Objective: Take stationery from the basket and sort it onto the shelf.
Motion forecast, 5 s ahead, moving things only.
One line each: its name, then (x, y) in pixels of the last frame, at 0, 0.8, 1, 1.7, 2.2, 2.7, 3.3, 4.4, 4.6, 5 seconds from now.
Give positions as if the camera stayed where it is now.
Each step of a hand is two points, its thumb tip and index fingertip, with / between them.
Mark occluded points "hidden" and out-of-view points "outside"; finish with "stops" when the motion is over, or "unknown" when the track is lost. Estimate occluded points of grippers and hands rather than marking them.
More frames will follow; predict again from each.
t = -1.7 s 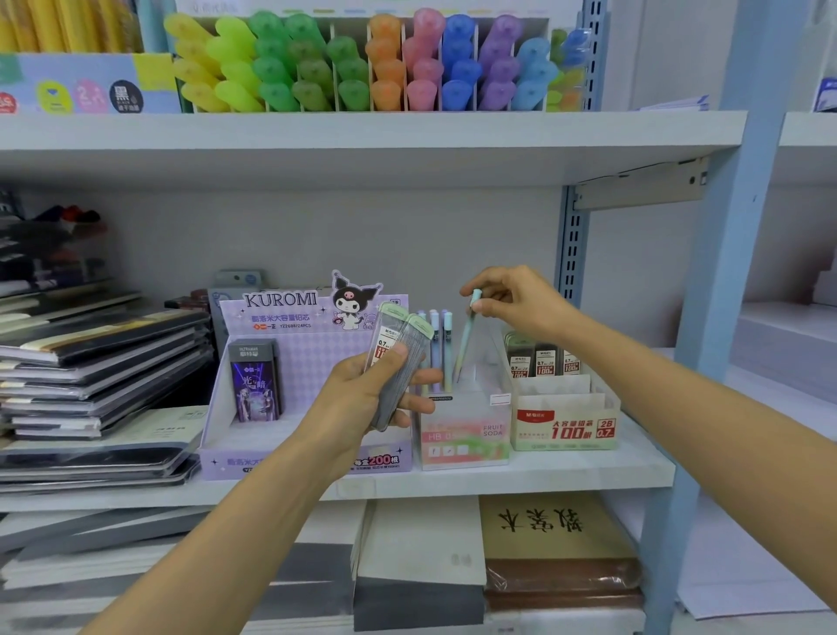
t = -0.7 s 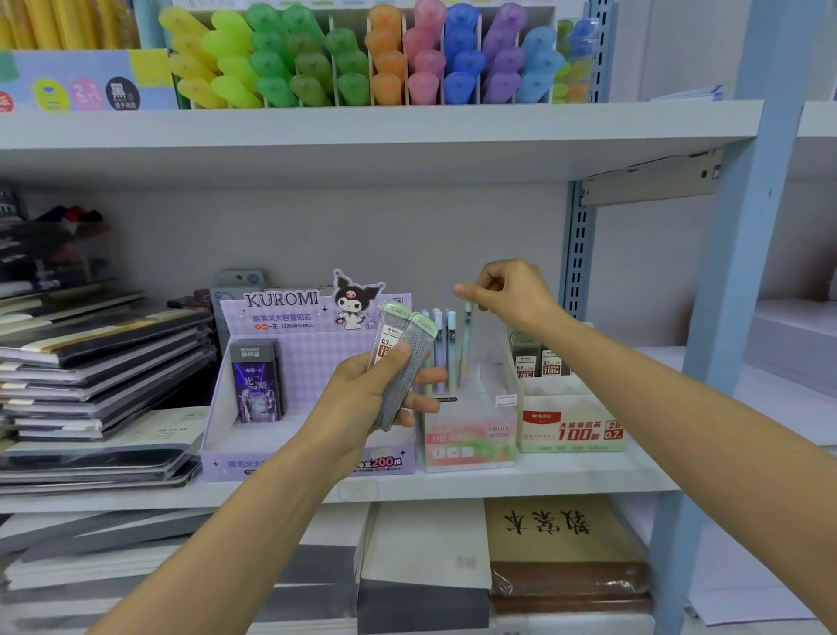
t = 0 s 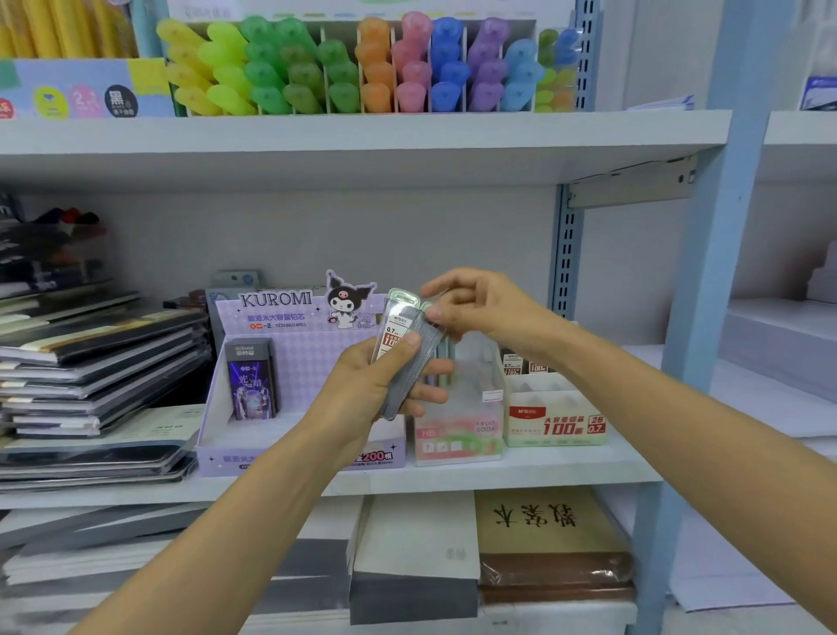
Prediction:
mint green pen-shaped tube: (465, 338) (489, 338) (489, 338) (489, 338) (489, 338) (489, 338) (489, 338) hidden hidden hidden
green-capped pencil lead case: (416, 356) (595, 319) (589, 323) (578, 354) hidden hidden hidden hidden hidden hidden
green-capped pencil lead case: (394, 334) (491, 356) (484, 357) (494, 361) (590, 316) (570, 347) (579, 386) hidden hidden hidden
left hand: (416, 328)/(433, 334) (488, 340)/(511, 345) (484, 342)/(497, 340) (502, 359)/(509, 348) (560, 420)/(564, 366) (541, 460)/(547, 391) (480, 571)/(493, 557) outside outside outside
right hand: (431, 309)/(424, 300) (576, 277)/(595, 283) (562, 285)/(582, 286) (550, 282)/(543, 290) (595, 275)/(587, 273) (569, 319)/(558, 315) (505, 468)/(498, 478) outside outside outside

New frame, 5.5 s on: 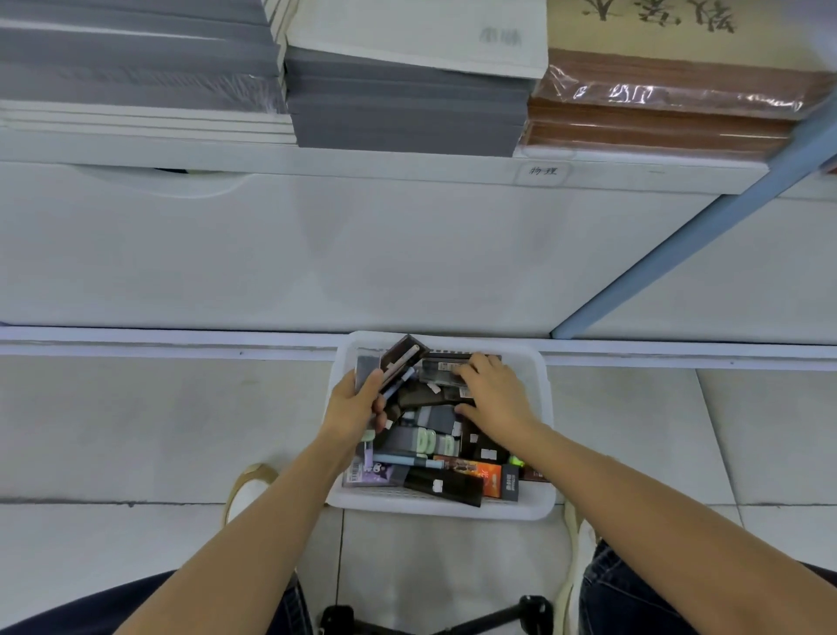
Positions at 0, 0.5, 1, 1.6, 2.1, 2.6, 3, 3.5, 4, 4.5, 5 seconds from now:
green-capped pencil lead case: (368, 376) (378, 379) (391, 348) (403, 347) (369, 339) (374, 382) hidden hidden hidden (356, 355) (366, 324)
green-capped pencil lead case: hidden (443, 387) (432, 342) (437, 358) (403, 359) (408, 405) (405, 381) (434, 389) (446, 448) (400, 393) (413, 359)
pair of green-capped lead cases: hidden hidden (476, 372) (487, 346) (466, 397) (461, 392) (444, 382) (459, 383) (434, 378) (448, 364) (455, 360)
purple pen-shaped tube: (369, 448) (372, 456) (393, 425) (404, 445) (371, 438) (376, 471) (396, 458) (385, 462) (373, 465) (380, 440) (396, 415)
left hand: (380, 371)/(382, 384) (391, 385)/(392, 394) (432, 352)/(418, 356) (449, 348)/(450, 351) (415, 348)/(410, 354) (419, 389)/(410, 405) (417, 371)/(415, 394) (420, 379)/(408, 379) (445, 429)/(431, 412) (389, 363)/(394, 366) (416, 327)/(411, 340)
right hand: (451, 404)/(452, 366) (459, 395)/(454, 375) (434, 331)/(428, 329) (487, 259)/(464, 290) (477, 387)/(464, 372) (467, 398)/(455, 390) (414, 415)/(421, 385) (432, 423)/(434, 397) (441, 358)/(433, 349) (453, 351)/(453, 347) (449, 347)/(439, 340)

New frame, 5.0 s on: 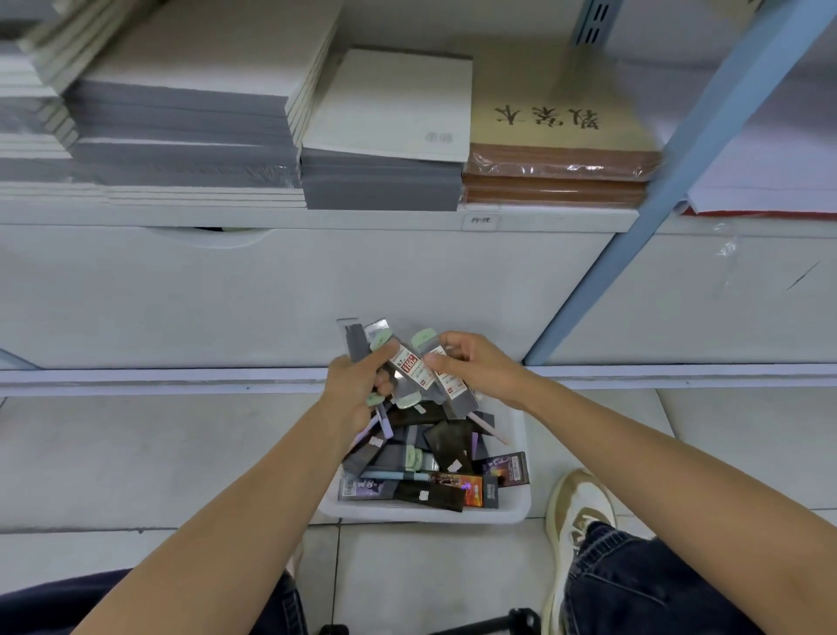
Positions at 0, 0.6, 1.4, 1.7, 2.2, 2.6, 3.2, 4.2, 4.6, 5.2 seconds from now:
green-capped pencil lead case: (357, 344) (368, 185) outside outside outside outside outside outside outside outside
green-capped pencil lead case: (396, 372) (432, 228) outside outside outside outside outside outside outside outside
pair of green-capped lead cases: (430, 371) (495, 214) outside outside outside outside hidden hidden outside hidden
purple pen-shaped tube: (383, 419) (407, 310) outside outside outside outside outside outside outside outside
left hand: (398, 346)/(394, 356) (441, 205)/(438, 210) outside outside outside outside outside outside outside outside
right hand: (424, 359)/(416, 355) (475, 183)/(459, 183) outside outside outside outside outside unknown

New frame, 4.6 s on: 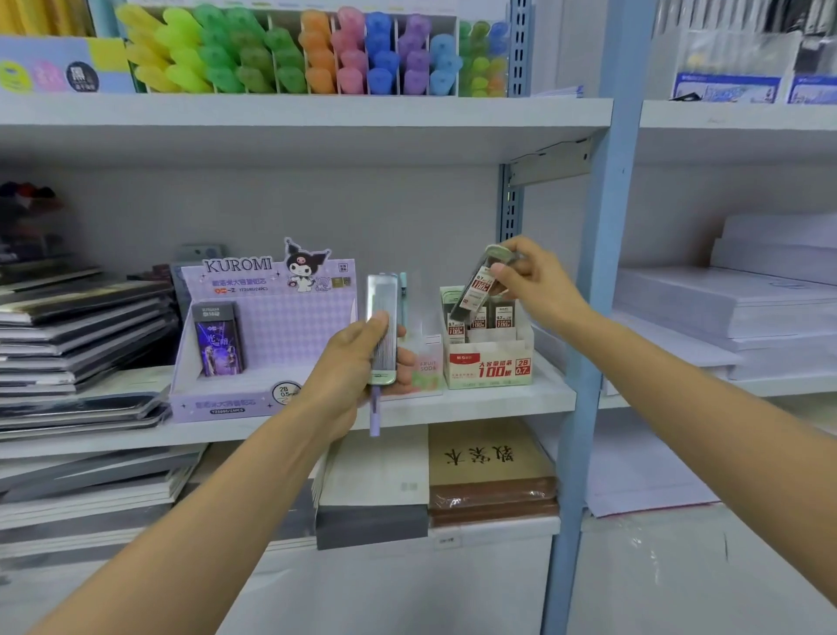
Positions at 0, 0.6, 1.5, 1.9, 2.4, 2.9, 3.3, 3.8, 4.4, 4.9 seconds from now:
green-capped pencil lead case: (382, 327) (395, 344) (424, 345) (479, 287) (457, 319) stops
green-capped pencil lead case: (479, 287) (458, 320) (455, 316) (453, 313) hidden hidden hidden hidden hidden hidden
purple pen-shaped tube: (375, 403) (358, 421) (374, 362) (386, 356) (389, 362) (380, 331) (390, 353) (423, 268) (414, 299) (413, 301)
left hand: (383, 311)/(406, 332) (400, 351)/(402, 358) (407, 332)/(413, 346) (391, 331)/(413, 330) (402, 350)/(410, 351) (361, 343)/(362, 333) (379, 326)/(361, 295) (382, 379)/(385, 327) (378, 378)/(380, 352) (375, 386)/(381, 353)
right hand: (495, 268)/(492, 265) (460, 295)/(456, 276) (423, 325)/(410, 313) (492, 276)/(494, 268) (462, 307)/(460, 286) (432, 320)/(424, 313) (386, 305)/(374, 295) (440, 236)/(436, 236) (415, 265)/(415, 264) (414, 271)/(414, 257)

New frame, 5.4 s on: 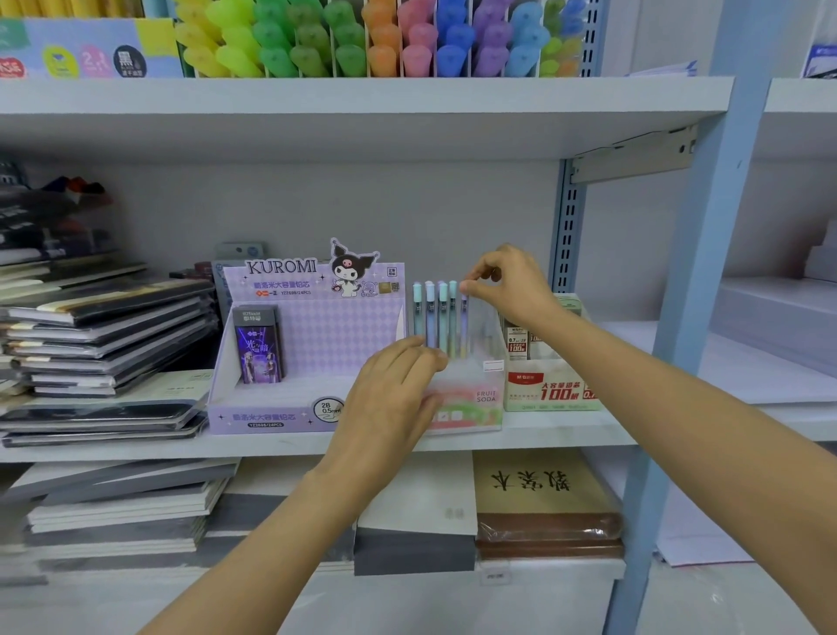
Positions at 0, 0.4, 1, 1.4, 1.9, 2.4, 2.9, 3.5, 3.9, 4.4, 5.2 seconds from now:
black lead refill box: hidden hidden outside outside outside outside outside outside outside outside (364, 359)
green-capped pencil lead case: hidden hidden hidden outside outside outside outside outside outside outside (390, 361)
light blue pen-shaped tube: hidden hidden outside outside outside outside outside outside outside outside (500, 268)
left hand: (428, 405)/(436, 370) (438, 403)/(442, 361) outside outside outside outside outside outside outside outside (410, 365)/(415, 367)
right hand: (459, 282)/(468, 284) (464, 269)/(473, 255) outside outside outside outside outside outside outside outside/(419, 625) (529, 211)/(537, 214)

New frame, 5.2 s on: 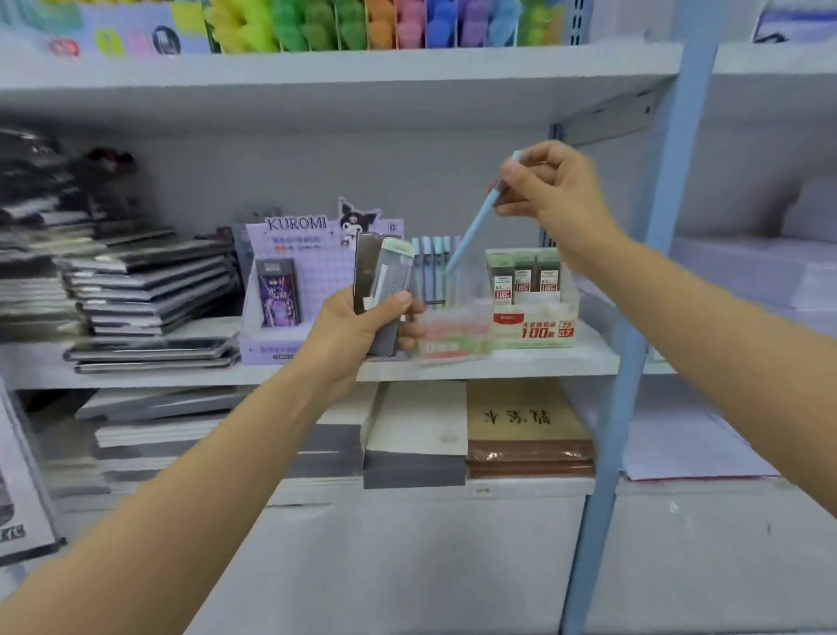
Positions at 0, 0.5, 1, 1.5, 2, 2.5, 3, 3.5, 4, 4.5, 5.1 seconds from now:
black lead refill box: (368, 275) (375, 266) (390, 261) (382, 257) (385, 259) (384, 259) (399, 252) (443, 270) (441, 277) (441, 289) (402, 250)
green-capped pencil lead case: (390, 293) (393, 284) (409, 279) (400, 276) (403, 278) (404, 278) (422, 277) (496, 254) (535, 260) (524, 284) hidden
light blue pen-shaped tube: (480, 216) (454, 258) (450, 258) (442, 245) (449, 257) (445, 264) hidden hidden hidden hidden hidden
left hand: (406, 297)/(411, 300) (407, 286)/(408, 288) (421, 282)/(420, 273) (414, 280)/(421, 273) (416, 280)/(419, 273) (416, 285)/(417, 273) (432, 272)/(426, 270) (464, 267)/(470, 274) (455, 276)/(461, 279) (459, 288)/(455, 281) (359, 250)/(372, 285)
right hand: (505, 167)/(512, 169) (457, 231)/(463, 228) (448, 228)/(453, 222) (451, 216)/(455, 207) (450, 230)/(456, 220) (442, 229)/(451, 229) (436, 230)/(433, 221) (521, 210)/(515, 218) (524, 233)/(531, 235) (515, 252)/(516, 256) (428, 252)/(418, 232)

